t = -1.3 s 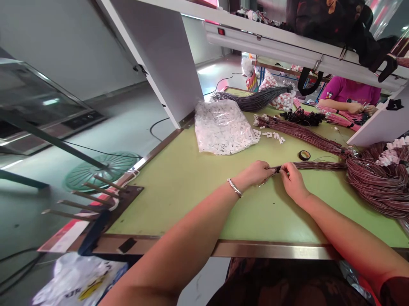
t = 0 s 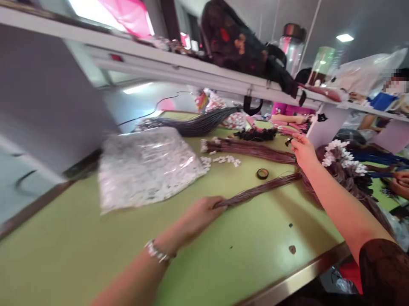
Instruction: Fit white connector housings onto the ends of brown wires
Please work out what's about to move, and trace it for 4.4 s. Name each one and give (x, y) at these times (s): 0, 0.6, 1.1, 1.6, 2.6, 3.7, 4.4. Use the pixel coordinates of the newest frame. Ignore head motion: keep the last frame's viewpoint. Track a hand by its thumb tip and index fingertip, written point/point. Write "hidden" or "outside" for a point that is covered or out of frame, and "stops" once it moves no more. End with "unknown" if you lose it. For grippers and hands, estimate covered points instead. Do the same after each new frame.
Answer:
thin bundle of brown wires: (259, 190) (261, 184) (262, 180) (262, 184) (259, 180) (263, 177) (263, 177)
small piece of black tape: (289, 141) (320, 117) hidden hidden hidden hidden hidden
handful of white connector housings: (226, 160) (226, 160) (226, 160) (226, 160) (226, 160) (234, 159) hidden
right hand: (293, 139)/(296, 135) (323, 115)/(326, 111) (306, 121)/(305, 122) (222, 200)/(223, 199) (221, 196)/(220, 198) (245, 192)/(242, 196) (246, 190)/(240, 189)

